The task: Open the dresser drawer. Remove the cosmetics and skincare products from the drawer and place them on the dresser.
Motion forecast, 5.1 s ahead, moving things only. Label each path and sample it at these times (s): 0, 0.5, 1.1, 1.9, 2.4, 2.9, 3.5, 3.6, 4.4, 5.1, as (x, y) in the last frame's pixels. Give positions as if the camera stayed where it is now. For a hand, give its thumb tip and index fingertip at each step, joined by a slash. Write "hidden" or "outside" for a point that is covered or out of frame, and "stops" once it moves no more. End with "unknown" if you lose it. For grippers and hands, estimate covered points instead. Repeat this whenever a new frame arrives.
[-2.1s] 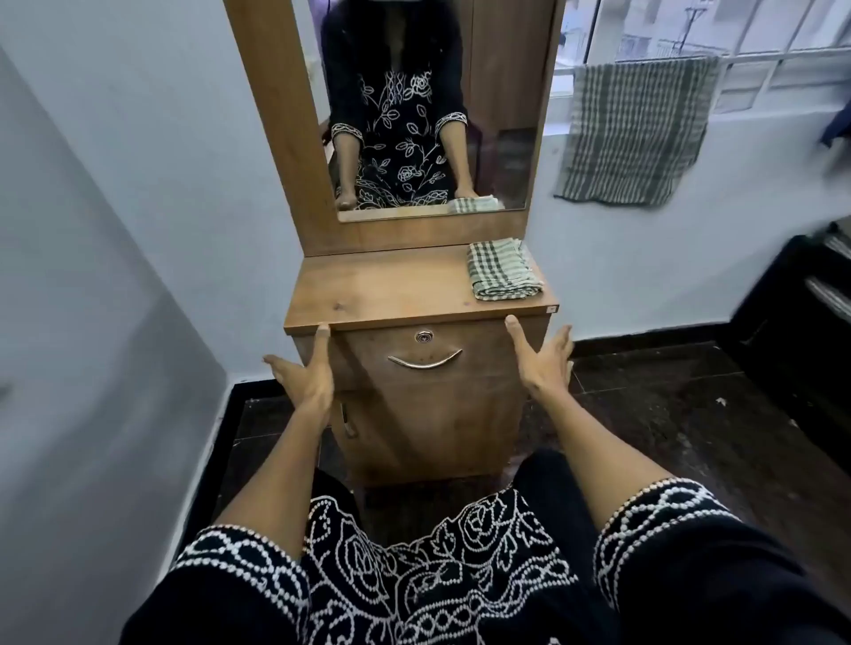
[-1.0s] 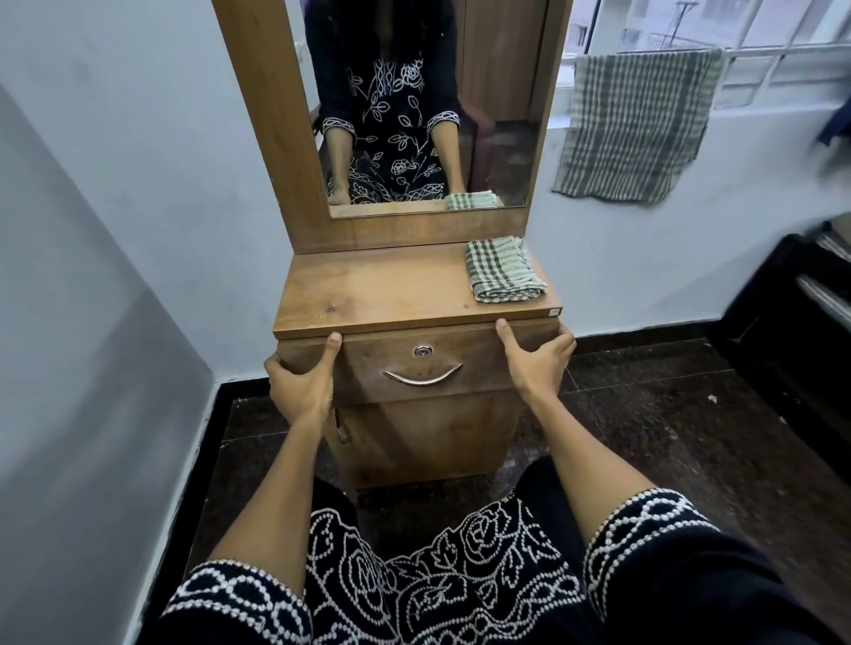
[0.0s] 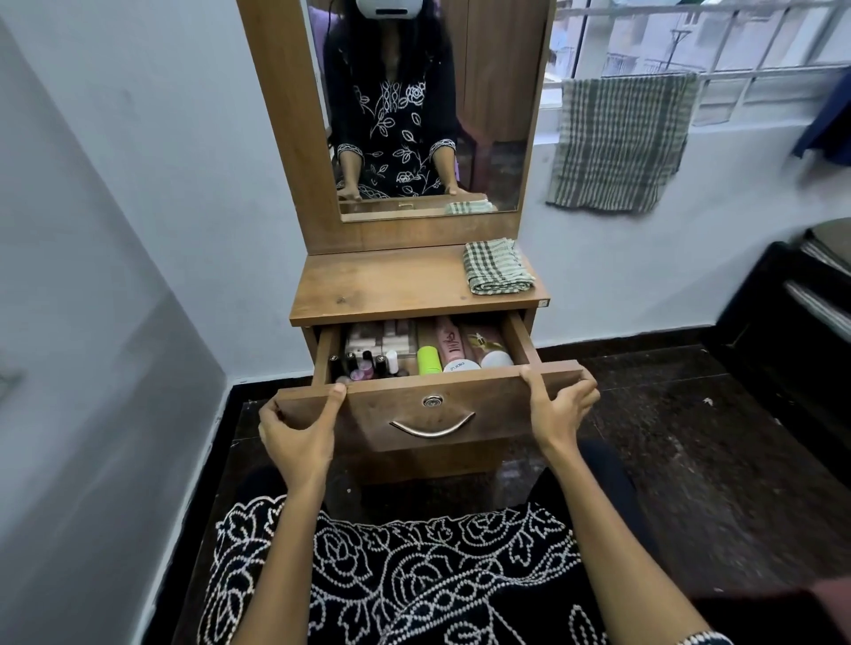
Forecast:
wooden dresser drawer: (432, 410) (438, 449) (440, 469) (442, 481) (443, 483) (443, 474) stops
left hand: (340, 385)/(292, 394) (335, 426)/(279, 423) (333, 445)/(276, 442) (332, 457)/(273, 452) (288, 444)/(279, 461) (283, 407)/(263, 414) (385, 368)/(360, 356) (382, 385)/(360, 365) (369, 387)/(352, 367) (378, 379)/(354, 358)
right hand: (523, 369)/(568, 369) (565, 397)/(586, 401) (579, 414)/(591, 418) (593, 423)/(600, 429) (599, 416)/(594, 433) (582, 354)/(577, 369) (388, 363)/(406, 339) (387, 377)/(407, 356) (389, 388)/(406, 369) (391, 386)/(403, 370)

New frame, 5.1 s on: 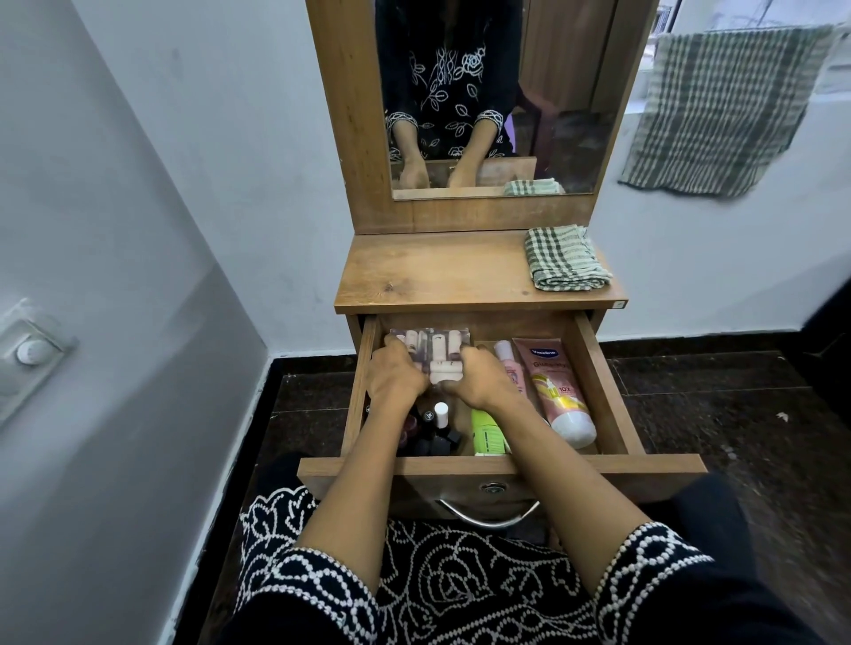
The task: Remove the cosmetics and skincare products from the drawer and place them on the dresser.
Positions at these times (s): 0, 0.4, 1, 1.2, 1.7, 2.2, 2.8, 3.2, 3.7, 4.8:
clear plastic cosmetics box: (431, 355) (430, 349) (434, 356) (428, 333) (394, 269) (383, 249) (386, 243) (386, 244) (384, 250) (384, 250)
left hand: (422, 375)/(397, 350) (436, 377)/(402, 350) (442, 391)/(391, 359) (434, 370)/(375, 341) (392, 305)/(343, 280) (379, 277)/(340, 256) (375, 266)/(347, 251) (375, 266)/(351, 250) (382, 282)/(344, 230) (375, 407)/(361, 386)
right hand: (437, 385)/(450, 366) (442, 376)/(461, 351) (444, 387)/(465, 355) (440, 368)/(457, 330) (415, 301)/(439, 263) (399, 276)/(420, 246) (403, 265)/(428, 240) (404, 266)/(425, 241) (408, 268)/(409, 245) (379, 416)/(379, 400)

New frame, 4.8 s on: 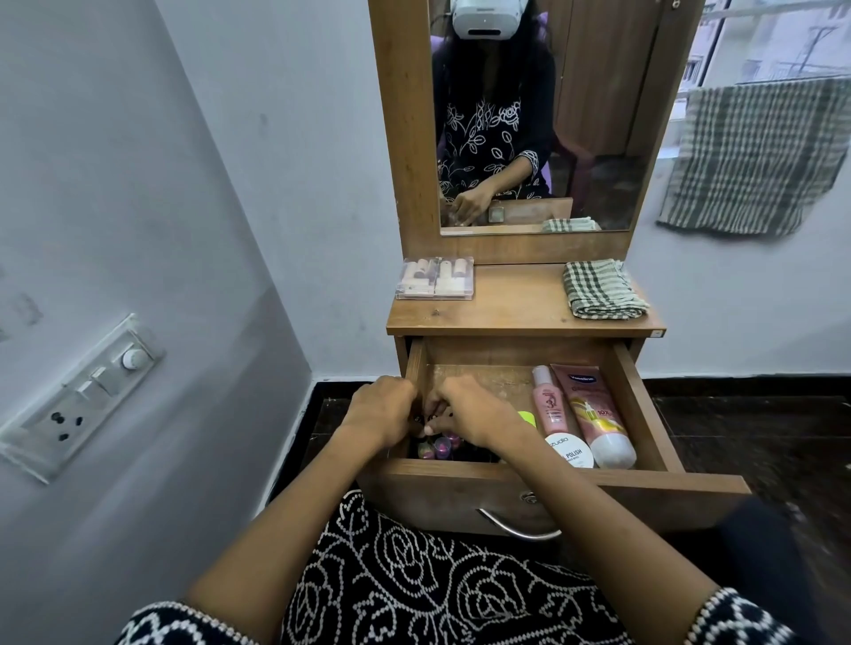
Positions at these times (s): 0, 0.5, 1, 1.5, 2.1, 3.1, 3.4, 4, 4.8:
green nail polish with black cap: hidden (420, 433) (408, 367) (407, 295) (401, 294) (398, 282) stops
orange nail polish with black cap: hidden (436, 431) (426, 375) (422, 289) (416, 293) (414, 281) stops
left hand: (422, 421)/(409, 401) (428, 406)/(414, 397) (413, 334)/(400, 328) (406, 266)/(401, 264) (403, 263)/(394, 264) (422, 344)/(418, 326) (428, 442)/(421, 411) (430, 451)/(423, 438) (424, 443)/(420, 437)
right hand: (427, 429)/(426, 414) (421, 415)/(422, 411) (412, 344)/(407, 340) (410, 258)/(407, 255) (407, 262)/(404, 258) (430, 313)/(414, 302) (447, 439)/(429, 414) (446, 443)/(427, 434) (439, 448)/(427, 440)

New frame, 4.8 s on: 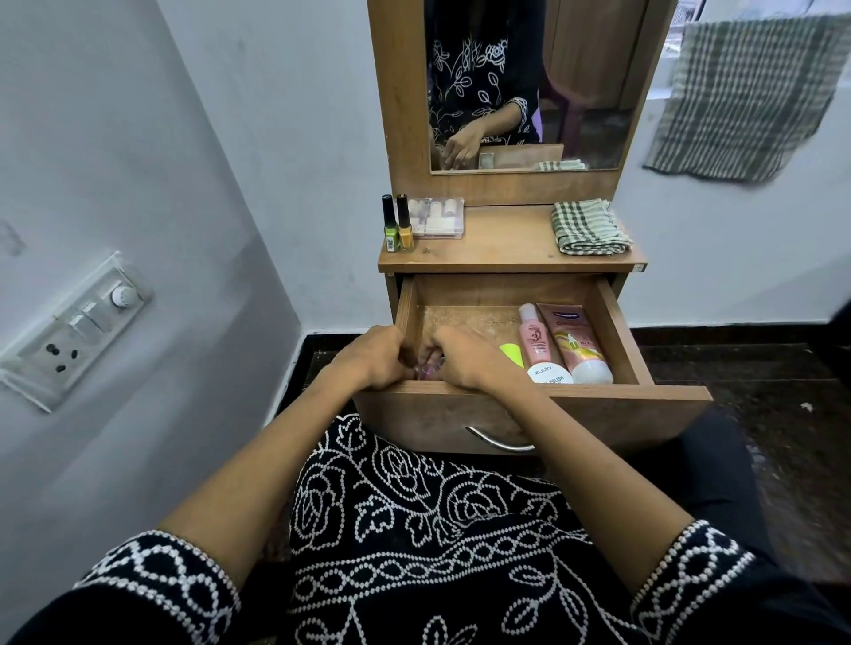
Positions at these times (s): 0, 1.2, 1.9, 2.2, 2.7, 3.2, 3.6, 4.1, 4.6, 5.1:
purple-capped blue lip balm: (429, 368) (401, 228) stops
pink-capped red lip balm: (443, 367) (443, 367) (443, 367) (443, 367) hidden hidden hidden hidden (428, 301) (428, 222)
dark maroon nail polish with black cap: (445, 352) (445, 352) (445, 352) (445, 352) hidden hidden hidden hidden (448, 286) (447, 239)
left hand: (417, 370)/(412, 365) (385, 203)/(384, 201) (387, 229)/(384, 208) (389, 238)/(370, 203) (452, 342)/(447, 312) (438, 355)/(433, 353) (436, 352)/(431, 352) (435, 354)/(432, 351) (411, 284)/(419, 285) (407, 192)/(420, 190)
right hand: (430, 374)/(419, 367) (394, 211)/(394, 196) (398, 234)/(394, 200) (404, 234)/(402, 203) (452, 312)/(444, 300) (447, 339)/(437, 339) (445, 342)/(436, 345) (449, 345)/(438, 336) (458, 264)/(446, 259) (457, 210)/(445, 209)

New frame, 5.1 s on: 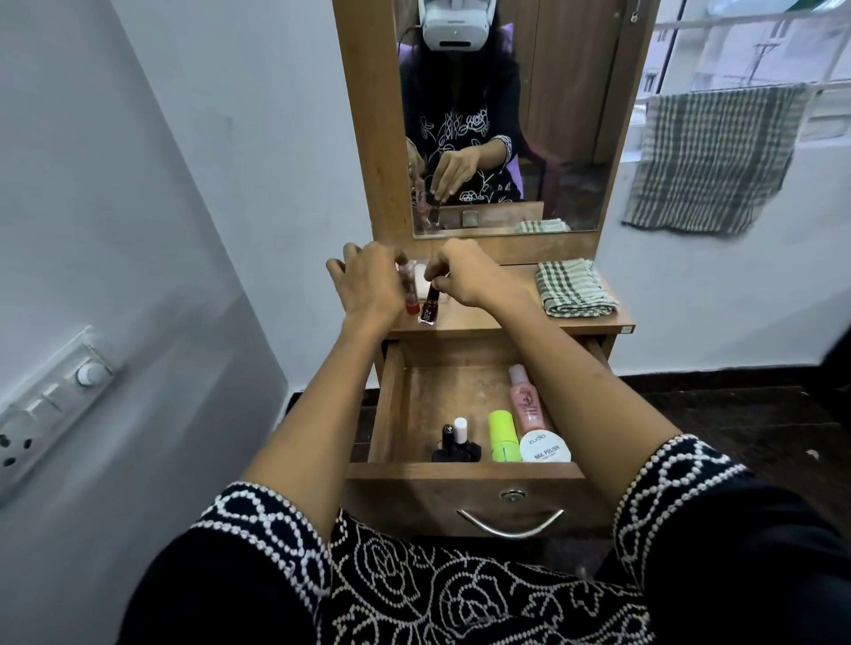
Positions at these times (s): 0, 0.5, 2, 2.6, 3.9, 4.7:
pink-capped red lip balm: (410, 293) (408, 285) hidden (406, 309) stops
dark maroon nail polish with black cap: (431, 306) (423, 290) (408, 287) (408, 287) hidden hidden
beige nail polish with black cap: (448, 440) (448, 440) (448, 440) hidden (423, 298) (416, 304)
dark nail polish with white cap: (460, 434) (460, 434) (460, 434) (460, 434) (442, 291) (429, 292)
left hand: (389, 262)/(402, 259) (396, 271)/(400, 259) (426, 350)/(439, 323) (456, 420)/(448, 417) (417, 260)/(419, 262) (398, 272)/(405, 269)
right hand: (440, 278)/(428, 276) (434, 259)/(417, 255) (468, 339)/(445, 317) (460, 427)/(454, 419) (433, 277)/(437, 275) (432, 297)/(429, 279)

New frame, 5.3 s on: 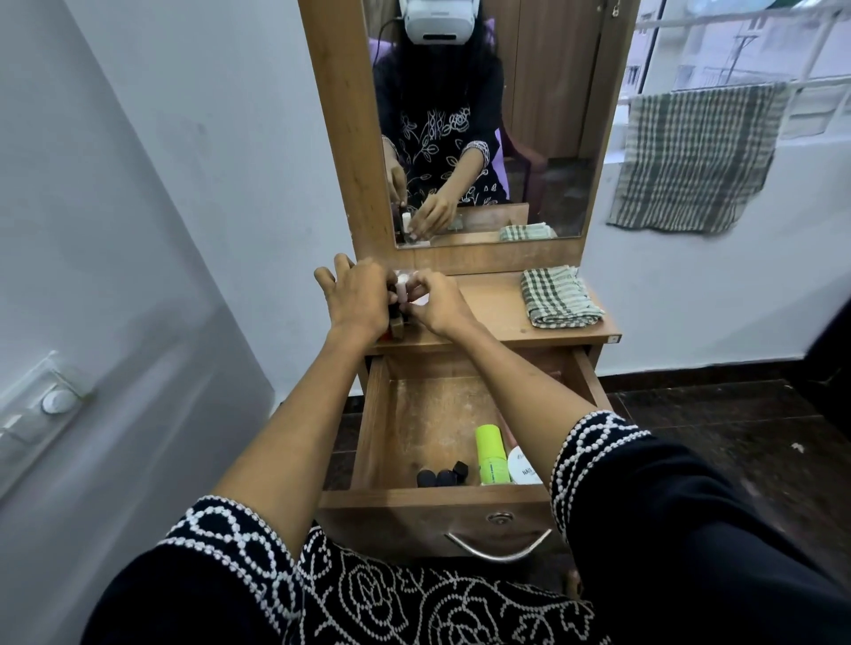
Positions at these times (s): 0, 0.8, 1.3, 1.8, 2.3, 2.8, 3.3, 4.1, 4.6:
small glass bottle with black cap: (427, 479) (427, 479) (424, 452) (422, 426) (419, 400) (420, 289) (417, 314) stops
small glass bottle with black cap: (447, 479) (447, 479) (445, 455) (443, 431) (440, 407) (433, 312) (425, 326) (426, 311) (424, 303)
left hand: (375, 288)/(388, 287) (443, 449)/(441, 430) (408, 460)/(430, 459) (412, 463)/(429, 460) (425, 380)/(422, 359) (426, 270)/(422, 262) (420, 281)/(420, 273) (411, 270)/(421, 262) (457, 358)/(465, 347)
right hand: (406, 309)/(403, 297) (464, 462)/(447, 429) (472, 467)/(443, 462) (461, 473)/(437, 463) (438, 393)/(431, 375) (430, 302)/(430, 291) (417, 313)/(417, 297) (417, 328)/(417, 315) (470, 417)/(457, 384)

